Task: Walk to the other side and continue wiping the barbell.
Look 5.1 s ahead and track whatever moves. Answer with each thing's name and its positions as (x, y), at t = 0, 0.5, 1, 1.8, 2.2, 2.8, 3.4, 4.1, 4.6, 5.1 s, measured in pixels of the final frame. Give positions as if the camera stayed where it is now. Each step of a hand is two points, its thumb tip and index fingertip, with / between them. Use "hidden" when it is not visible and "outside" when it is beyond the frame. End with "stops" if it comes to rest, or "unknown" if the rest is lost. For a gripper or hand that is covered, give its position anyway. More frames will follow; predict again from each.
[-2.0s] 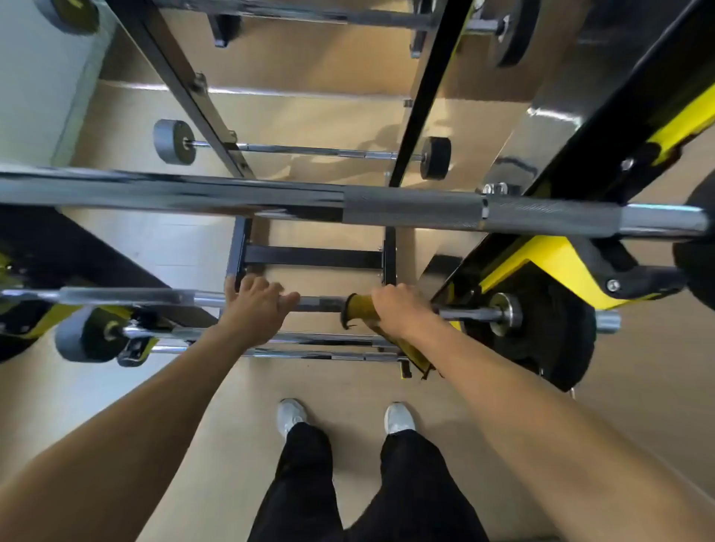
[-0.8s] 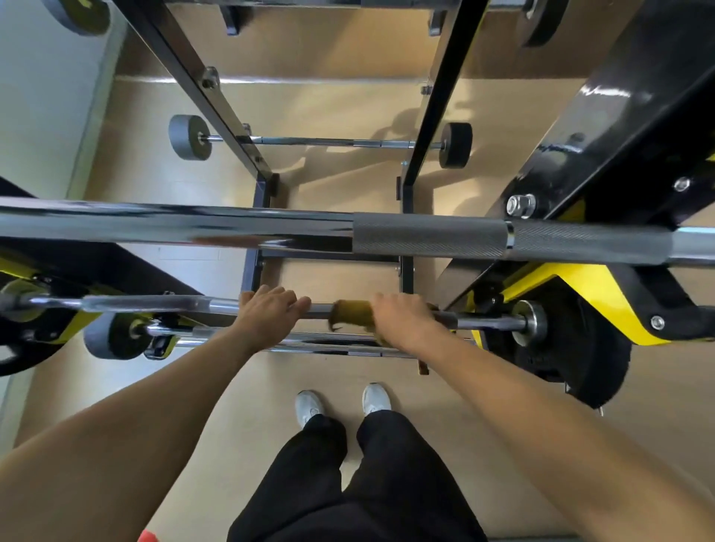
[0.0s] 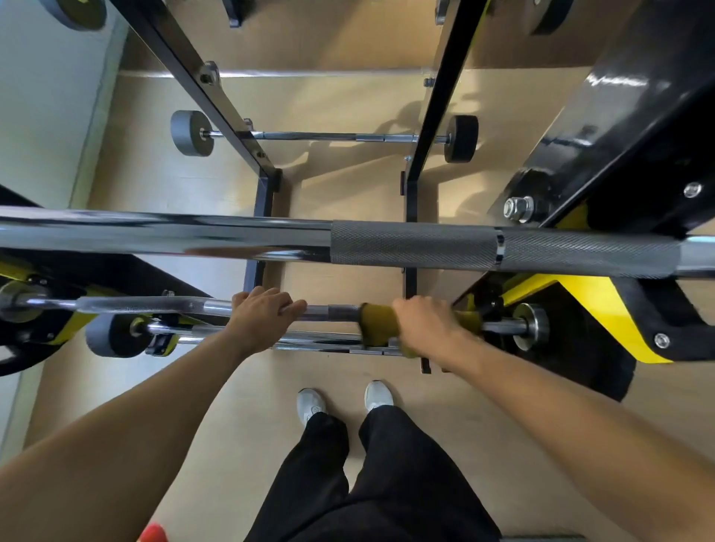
yellow and dark gray cleaning cloth: (400, 324) (391, 319) (420, 332) (128, 313) (161, 311) (97, 310) (174, 318) (125, 315) (181, 319) (6, 408)
left hand: (300, 298)/(290, 317) (300, 297)/(292, 317) (303, 314)/(301, 300) (86, 333)/(60, 295) (67, 335)/(56, 295) (69, 333)/(59, 299) (62, 332)/(54, 296) (70, 333)/(58, 295) (70, 341)/(53, 299) (4, 361)/(32, 339)
right hand: (397, 326)/(397, 312) (342, 320)/(346, 310) (415, 335)/(414, 320) (120, 314)/(121, 301) (163, 314)/(167, 303) (69, 310)/(96, 298) (142, 320)/(146, 309) (115, 318)/(121, 307) (186, 326)/(181, 294) outside/(20, 351)

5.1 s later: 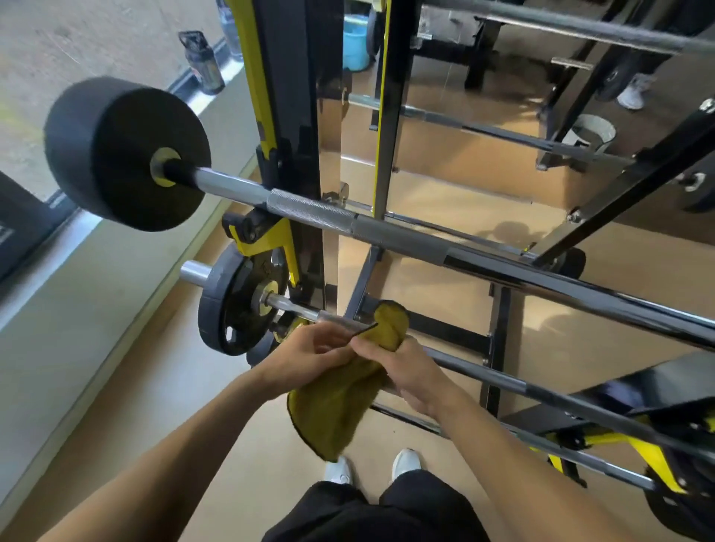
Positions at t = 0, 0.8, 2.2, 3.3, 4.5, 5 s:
yellow and dark gray cleaning cloth: (341, 386) (414, 275) (301, 233) (309, 212) (336, 222) (645, 317)
left hand: (360, 348)/(363, 335) (405, 248)/(369, 257) (248, 166)/(268, 190) (257, 172)/(273, 192) (262, 187)/(247, 164) (643, 262)/(629, 263)
right hand: (350, 341)/(349, 342) (437, 232)/(443, 212) (293, 199)/(297, 194) (323, 212)/(328, 205) (362, 223)/(357, 194) (655, 331)/(654, 300)

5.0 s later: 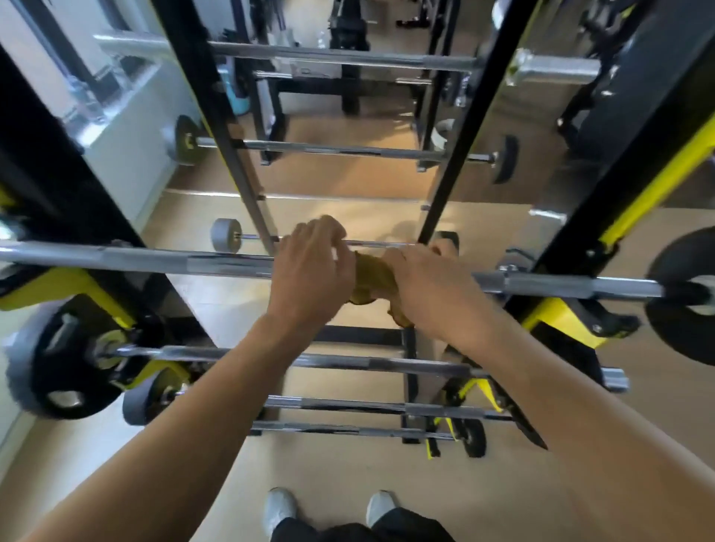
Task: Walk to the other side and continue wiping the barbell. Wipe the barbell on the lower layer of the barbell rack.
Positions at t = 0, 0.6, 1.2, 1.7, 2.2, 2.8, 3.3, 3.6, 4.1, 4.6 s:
yellow and dark gray cleaning cloth: (377, 279) (463, 287) (513, 295) (535, 296) (443, 283) (438, 283) (464, 291) (455, 294) (511, 495) outside
left hand: (341, 237)/(342, 240) (411, 246)/(405, 280) (408, 244)/(404, 279) (402, 247)/(398, 284) (412, 239)/(401, 282) (411, 239)/(400, 280) (411, 289)/(416, 287) (411, 336)/(396, 306) (518, 477)/(500, 472) outside
right hand: (383, 288)/(381, 265) (446, 290)/(457, 266) (490, 293)/(491, 275) (507, 308)/(515, 284) (451, 290)/(448, 267) (433, 289)/(436, 262) (443, 312)/(463, 261) (434, 351)/(427, 307) (516, 489)/(506, 448) outside

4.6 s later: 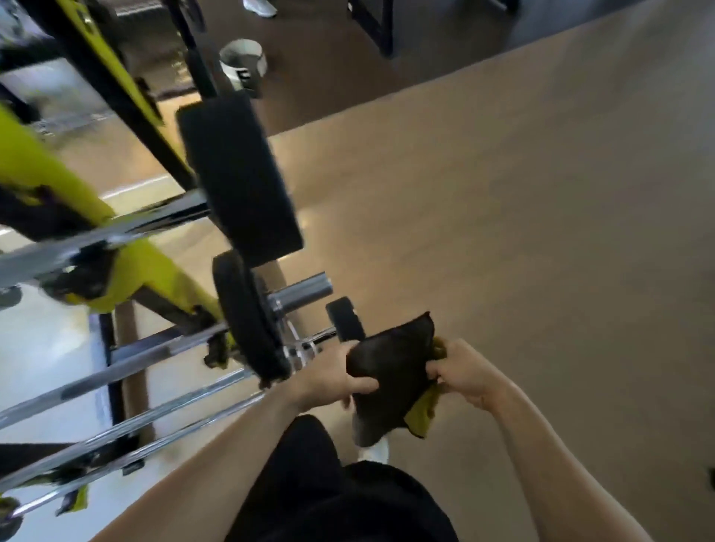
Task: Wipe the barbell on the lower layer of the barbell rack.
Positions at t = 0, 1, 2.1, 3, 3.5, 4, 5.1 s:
yellow and dark gray cleaning cloth: (397, 374) (444, 83) outside outside outside outside outside
left hand: (380, 383)/(376, 363) (442, 62)/(442, 70) outside outside/(51, 6) outside outside outside
right hand: (426, 373)/(411, 356) (452, 92)/(434, 91) outside outside outside outside outside

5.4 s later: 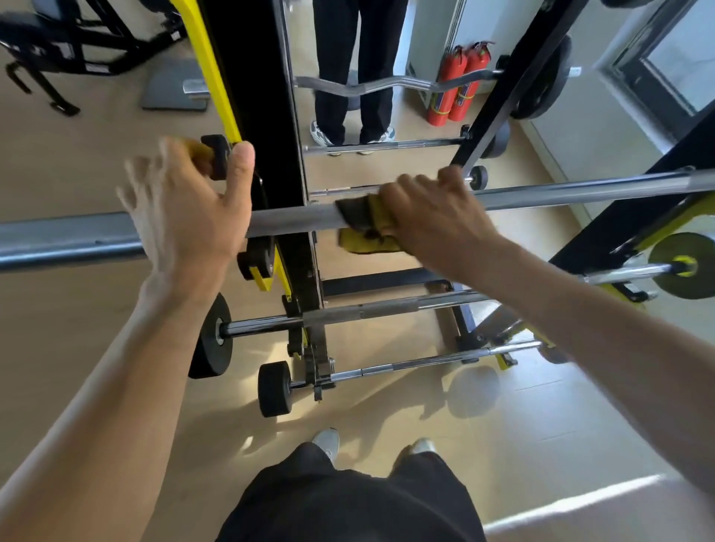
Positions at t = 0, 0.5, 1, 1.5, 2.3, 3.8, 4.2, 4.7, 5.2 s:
yellow and dark gray cleaning cloth: (378, 222) (563, 203) outside (656, 192) (648, 196) (639, 270) (574, 287) (514, 289) (589, 278)
left hand: (244, 138)/(207, 162) (391, 153)/(389, 151) (592, 159)/(564, 203) (601, 156)/(576, 200) (599, 160)/(579, 203) (506, 292)/(490, 288) (506, 292)/(493, 289) (493, 313)/(493, 289) (499, 311)/(500, 287)
right hand: (395, 225)/(391, 200) (388, 220)/(371, 192) outside (672, 198)/(666, 170) (656, 198)/(651, 168) (632, 281)/(630, 273) (581, 298)/(573, 270) (515, 293)/(516, 282) (589, 281)/(593, 277)

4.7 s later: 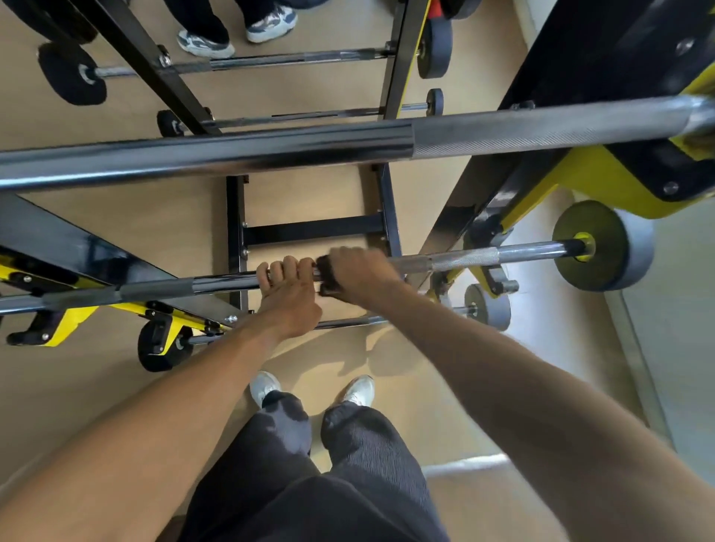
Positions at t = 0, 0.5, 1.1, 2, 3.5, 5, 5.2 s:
yellow and dark gray cleaning cloth: (333, 275) (441, 264) (436, 263) (141, 303) (151, 303) (179, 290) (88, 302)
left hand: (302, 305)/(310, 272) (306, 303)/(318, 270) (305, 304)/(316, 269) (53, 325)/(5, 306) (46, 323)/outside (44, 323)/outside (39, 324)/outside
right hand: (332, 280)/(339, 265) (442, 268)/(444, 263) (436, 271)/(437, 255) (98, 306)/(147, 296) (124, 303)/(157, 289) (183, 297)/(192, 283) (107, 311)/(110, 289)

